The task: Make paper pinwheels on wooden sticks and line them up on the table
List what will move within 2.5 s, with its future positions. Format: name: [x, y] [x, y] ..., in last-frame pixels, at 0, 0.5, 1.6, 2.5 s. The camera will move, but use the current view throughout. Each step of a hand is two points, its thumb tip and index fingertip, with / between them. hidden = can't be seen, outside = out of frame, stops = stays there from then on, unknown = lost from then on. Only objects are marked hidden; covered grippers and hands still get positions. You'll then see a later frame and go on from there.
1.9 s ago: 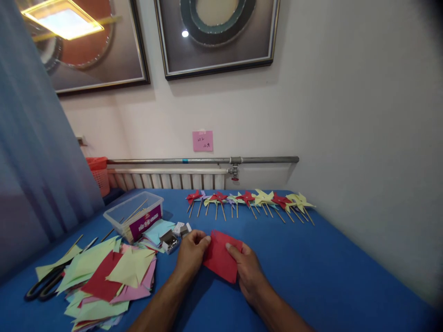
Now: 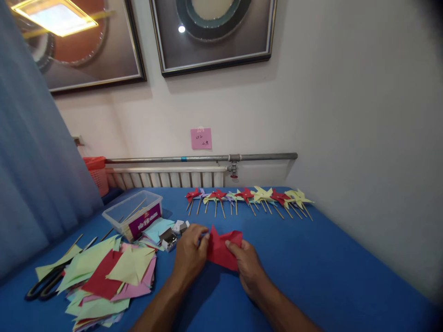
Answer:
left hand: [208, 234]/[212, 232] [215, 237]/[212, 233] [215, 248]/[215, 245] [212, 249]/[217, 250]

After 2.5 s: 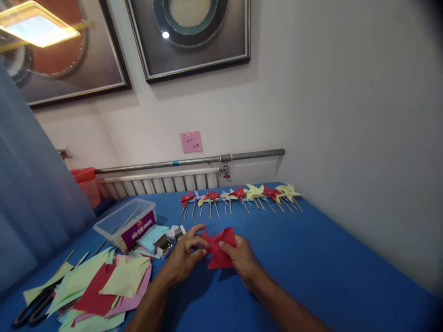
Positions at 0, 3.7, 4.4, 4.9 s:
left hand: [205, 252]/[211, 251] [215, 246]/[207, 251] stops
right hand: [217, 241]/[217, 240] [213, 243]/[212, 249] unknown

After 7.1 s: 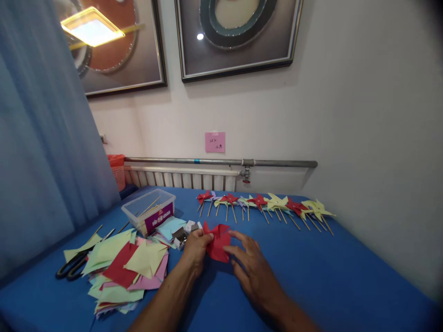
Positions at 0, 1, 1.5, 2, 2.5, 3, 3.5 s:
red paper pinwheel: [217, 242] [223, 243] [227, 247] [230, 250] [230, 250] [230, 255] [229, 256]
right hand: [235, 258]/[222, 248] [226, 259]/[223, 263] [229, 250]/[232, 260] [231, 249]/[243, 233] [231, 250]/[236, 234] [234, 248]/[240, 232] [237, 240]/[237, 234]

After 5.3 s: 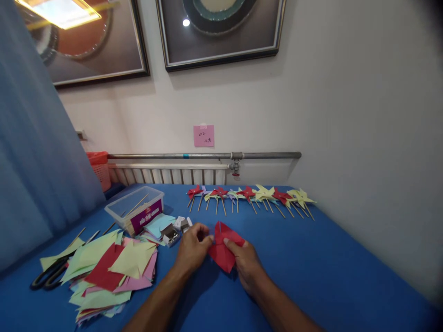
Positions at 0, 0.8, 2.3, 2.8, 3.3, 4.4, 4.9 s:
red paper pinwheel: [224, 246] [228, 241] [227, 247] [225, 242] [222, 246] [211, 239] [215, 243]
left hand: [213, 240]/[211, 237] [218, 241]/[221, 250] [214, 239]/[221, 243] [213, 231]/[213, 236] [222, 239]/[212, 245] [213, 234]/[211, 238] [217, 238]/[212, 241]

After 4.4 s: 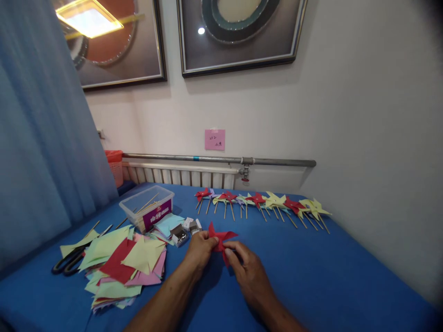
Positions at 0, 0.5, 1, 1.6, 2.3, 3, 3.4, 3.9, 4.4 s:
red paper pinwheel: [221, 243] [225, 247] [228, 250] [228, 249] [226, 247] [226, 247] [226, 250] stops
left hand: [223, 238]/[220, 242] [227, 242]/[222, 245] [232, 246]/[228, 250] [230, 246]/[226, 248] [228, 246]/[224, 248] [230, 247]/[225, 250] [228, 243]/[220, 248] [228, 245]/[222, 248] [229, 248]/[226, 249]
right hand: [226, 248]/[220, 249] [227, 242]/[228, 250] [226, 241]/[228, 249] [228, 239]/[227, 249] [225, 240]/[228, 251] unknown

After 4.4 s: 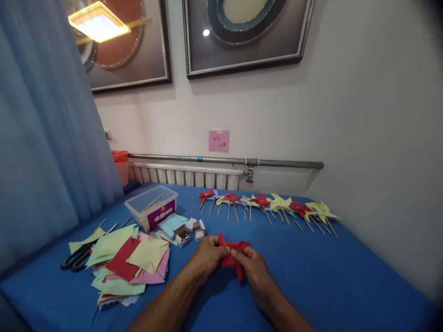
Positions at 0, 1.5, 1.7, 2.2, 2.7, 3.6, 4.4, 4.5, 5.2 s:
left hand: [233, 250]/[230, 251] [180, 236]/[179, 239] [180, 236]/[179, 237] [180, 232]/[180, 235] [184, 232]/[188, 233] [226, 248]/[230, 254] [225, 242]/[228, 250] [223, 242]/[226, 249] [226, 247]/[230, 248]
right hand: [230, 247]/[231, 253] [234, 244]/[234, 250] [234, 244]/[234, 251] [232, 244]/[233, 249] [233, 244]/[235, 250] [231, 246]/[230, 249] [232, 244]/[233, 249] [231, 246]/[231, 249] [236, 241]/[234, 244]

